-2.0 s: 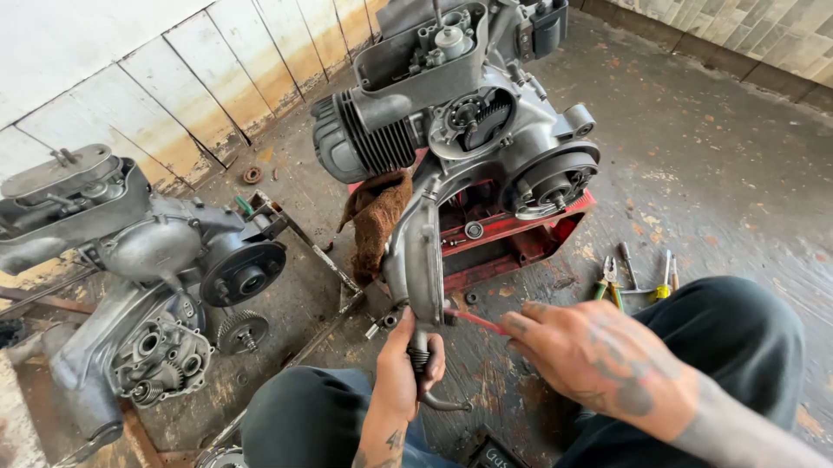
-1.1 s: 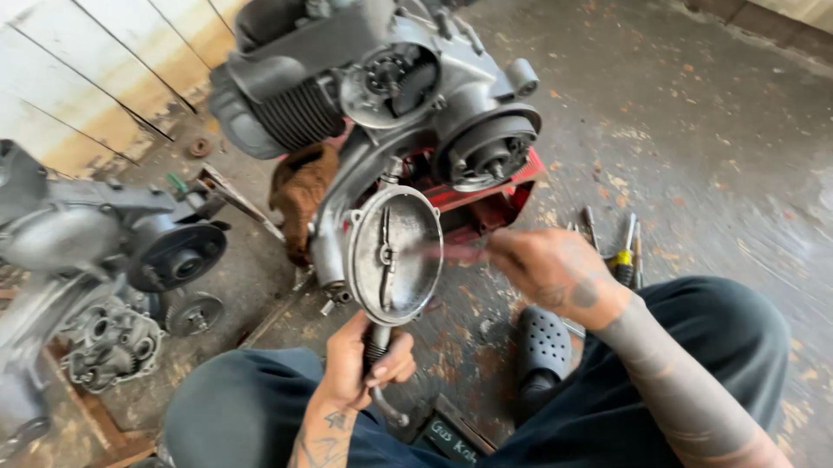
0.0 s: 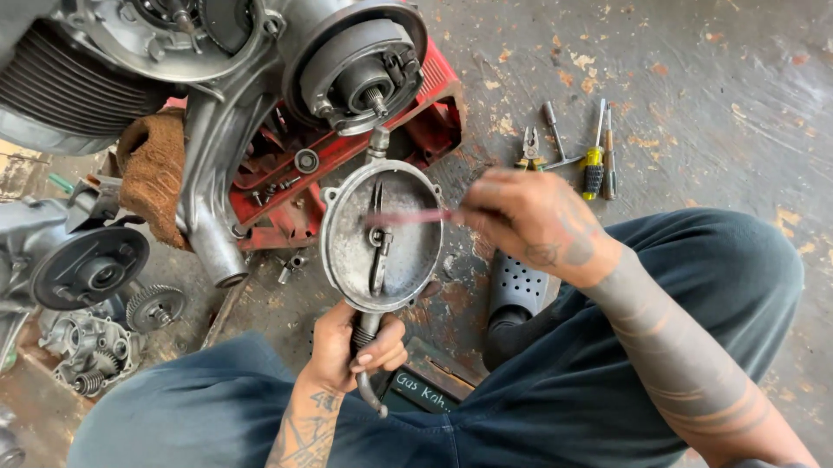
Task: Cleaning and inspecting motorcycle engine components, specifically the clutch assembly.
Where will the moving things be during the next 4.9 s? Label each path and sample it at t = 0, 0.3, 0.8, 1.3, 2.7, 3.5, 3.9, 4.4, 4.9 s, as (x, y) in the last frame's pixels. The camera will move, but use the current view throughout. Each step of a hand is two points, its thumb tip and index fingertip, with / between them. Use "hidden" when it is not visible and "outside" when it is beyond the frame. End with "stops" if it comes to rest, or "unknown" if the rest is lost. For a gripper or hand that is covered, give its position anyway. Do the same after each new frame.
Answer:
round metal clutch cover: (383, 237) (379, 248) (378, 253) (326, 259) (303, 265) (302, 272) (300, 263) (310, 264) (321, 260)
pink toothbrush with black bristles: (429, 216) (422, 257) (445, 262) (379, 292) (343, 206) (325, 222) (334, 215) (337, 227) (336, 203)
left hand: (365, 286)/(406, 308) (360, 293)/(421, 302) (362, 296)/(419, 294) (314, 309)/(357, 320) (309, 314)/(371, 294) (312, 326)/(381, 303) (301, 311)/(372, 305) (311, 315)/(382, 297) (308, 317)/(363, 298)
right hand: (462, 221)/(476, 217) (451, 253)/(458, 244) (470, 261)/(479, 250) (404, 290)/(419, 285) (363, 203)/(380, 190) (349, 218)/(352, 209) (349, 206)/(365, 198) (357, 221)/(362, 208) (353, 200)/(349, 179)

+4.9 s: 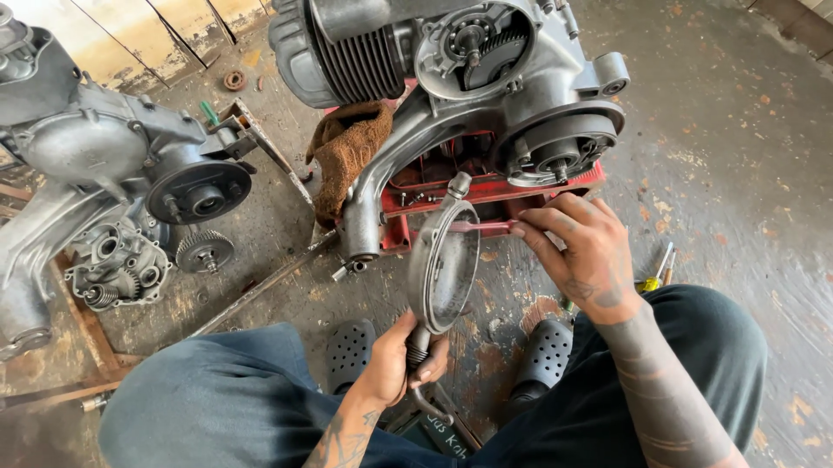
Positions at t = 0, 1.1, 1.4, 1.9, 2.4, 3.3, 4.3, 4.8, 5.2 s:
round metal clutch cover: (444, 265) (438, 261) (438, 262) (457, 274) (436, 266) (445, 268) (468, 281) (402, 251) (420, 256)
pink toothbrush with black bristles: (500, 226) (480, 261) (477, 263) (495, 253) (503, 253) (513, 262) (519, 238) (513, 248) (496, 293)
left hand: (413, 308)/(463, 312) (409, 299)/(472, 307) (408, 298)/(470, 306) (426, 305)/(488, 325) (423, 307)/(485, 322) (428, 304)/(489, 324) (438, 313)/(489, 344) (395, 292)/(455, 294) (406, 303)/(441, 318)
right hand: (516, 230)/(522, 213) (506, 260)/(507, 242) (501, 262)/(509, 247) (510, 255)/(524, 239) (525, 256)/(537, 249) (531, 261)/(547, 250) (545, 231)/(561, 242) (529, 250)/(555, 246) (524, 289)/(530, 281)

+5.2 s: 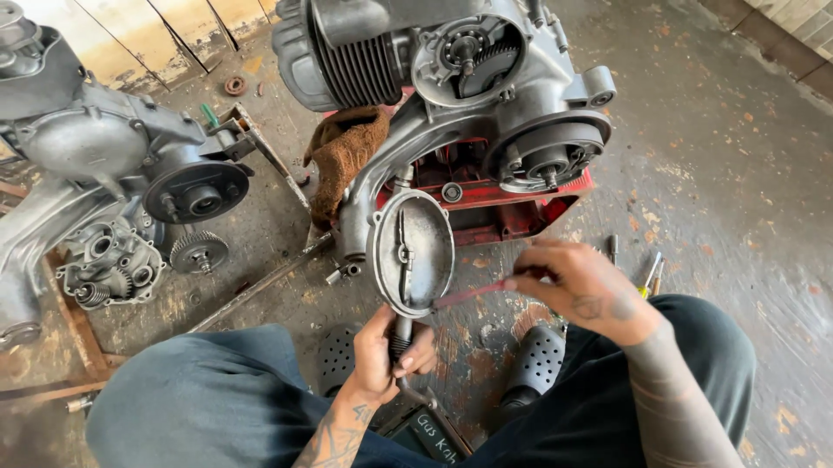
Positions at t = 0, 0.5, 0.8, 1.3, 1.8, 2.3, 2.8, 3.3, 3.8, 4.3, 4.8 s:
round metal clutch cover: (411, 254) (411, 254) (437, 268) (402, 250) (441, 266) (426, 260) (433, 261) (433, 260) (424, 255) (409, 256) (426, 265)
pink toothbrush with black bristles: (485, 290) (472, 283) (501, 218) (456, 292) (508, 233) (475, 304) (495, 265) (494, 224) (482, 243) (479, 242) (473, 233)
left hand: (397, 300)/(431, 314) (390, 298)/(443, 294) (406, 306)/(440, 332) (381, 290)/(427, 293) (410, 304)/(462, 312) (399, 297)/(454, 299) (404, 300)/(457, 305) (403, 299)/(459, 304) (395, 297)/(444, 303) (368, 278)/(383, 355) (398, 303)/(467, 320)
right hand: (512, 286)/(518, 278) (497, 283)/(510, 280) (518, 214)/(535, 202) (477, 301)/(493, 297) (518, 246)/(533, 238) (491, 329)/(497, 327) (518, 268)/(515, 277) (512, 231)/(526, 225) (507, 248)/(520, 264) (504, 244)/(515, 258) (497, 242)/(500, 230)

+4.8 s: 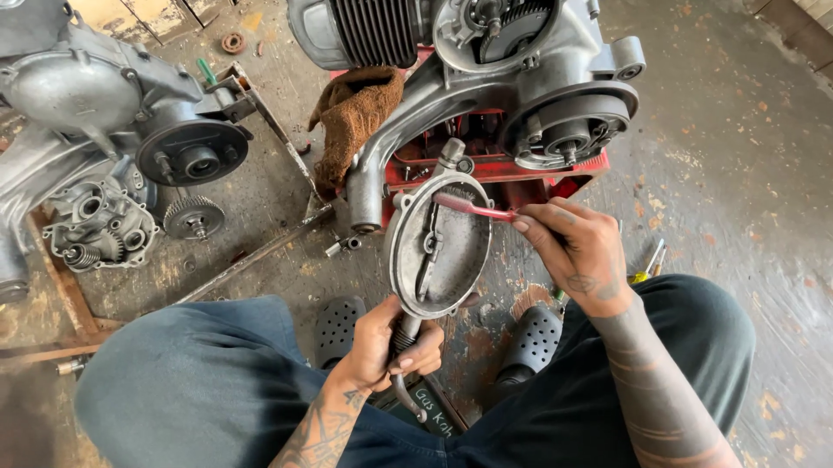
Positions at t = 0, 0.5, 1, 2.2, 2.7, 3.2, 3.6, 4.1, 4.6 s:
round metal clutch cover: (440, 244) (409, 228) (414, 230) (430, 233) (426, 232) (431, 233) (432, 237) (442, 240) (431, 237)
pink toothbrush with black bristles: (492, 213) (463, 281) (458, 282) (475, 217) (471, 234) (474, 223) (467, 239) (488, 214) (470, 240)
left hand: (409, 283)/(479, 304) (372, 258)/(402, 325) (373, 257)/(389, 335) (393, 264)/(446, 292) (389, 267)/(454, 288) (391, 266)/(448, 289) (396, 262)/(443, 304) (400, 266)/(453, 303) (404, 277)/(462, 283)
right hand: (518, 224)/(521, 213) (500, 281)/(511, 300) (488, 297)/(482, 292) (503, 240)/(509, 234) (492, 251)/(499, 250) (497, 243)/(502, 241) (494, 257)/(499, 249) (513, 235)/(525, 222) (491, 254)/(485, 263)

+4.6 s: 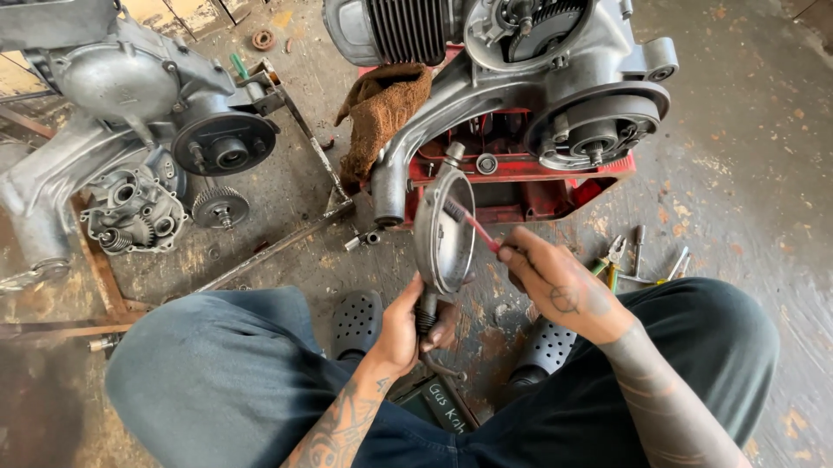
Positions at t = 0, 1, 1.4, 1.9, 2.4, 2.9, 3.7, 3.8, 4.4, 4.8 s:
round metal clutch cover: (445, 231) (429, 227) (436, 229) (467, 247) (468, 246) (432, 228) (446, 234) (443, 232) (455, 240) (458, 241)
pink toothbrush with black bristles: (484, 235) (486, 267) (489, 271) (538, 216) (537, 219) (492, 283) (492, 287) (482, 294) (514, 239) (503, 295)
left hand: (417, 271)/(475, 279) (389, 250)/(422, 330) (409, 271)/(460, 274) (418, 270)/(464, 321) (418, 260)/(431, 346) (394, 244)/(415, 328) (398, 252)/(417, 332) (403, 263)/(460, 291) (409, 264)/(460, 312) (425, 277)/(479, 290)
right hand: (505, 250)/(499, 259) (513, 283)/(503, 274) (523, 282)/(510, 279) (556, 225)/(565, 213) (554, 230)/(561, 221) (523, 295)/(535, 306) (527, 290)/(519, 278) (512, 315)/(511, 304) (542, 250)/(538, 251) (530, 322)/(536, 313)

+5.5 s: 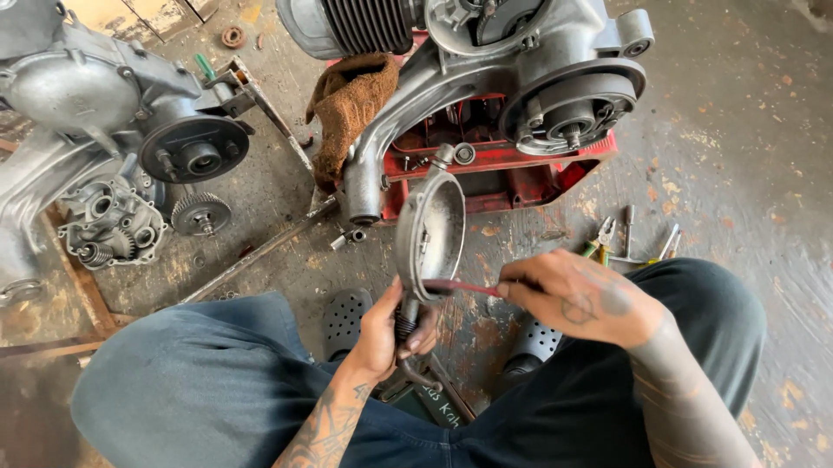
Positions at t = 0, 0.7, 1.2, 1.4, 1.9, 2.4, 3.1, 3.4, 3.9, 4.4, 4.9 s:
round metal clutch cover: (431, 237) (453, 240) (454, 242) (470, 240) (440, 262) (459, 304) (514, 250) (518, 232) (496, 248) (490, 254) (490, 254)
pink toothbrush with black bristles: (479, 289) (523, 203) (502, 285) (540, 224) (711, 219) (789, 201) (762, 216) (754, 203) (719, 191) (715, 190) (707, 207)
left hand: (382, 258)/(414, 335) (414, 273)/(473, 293) (420, 274)/(444, 318) (435, 274)/(479, 279) (407, 290)/(409, 271) (426, 332)/(417, 289) (472, 272)/(494, 243) (470, 252)/(507, 239) (451, 278)/(492, 267) (445, 284)/(476, 252) (439, 249)/(443, 220)
right hand: (516, 297)/(507, 287) (536, 212)/(545, 202) (513, 307)/(524, 305) (565, 237)/(557, 254) (709, 247)/(691, 257) (769, 227)/(753, 240) (747, 236)/(736, 236) (735, 221)/(725, 220) (706, 204)/(694, 203) (701, 203)/(689, 204) (695, 216)/(678, 220)

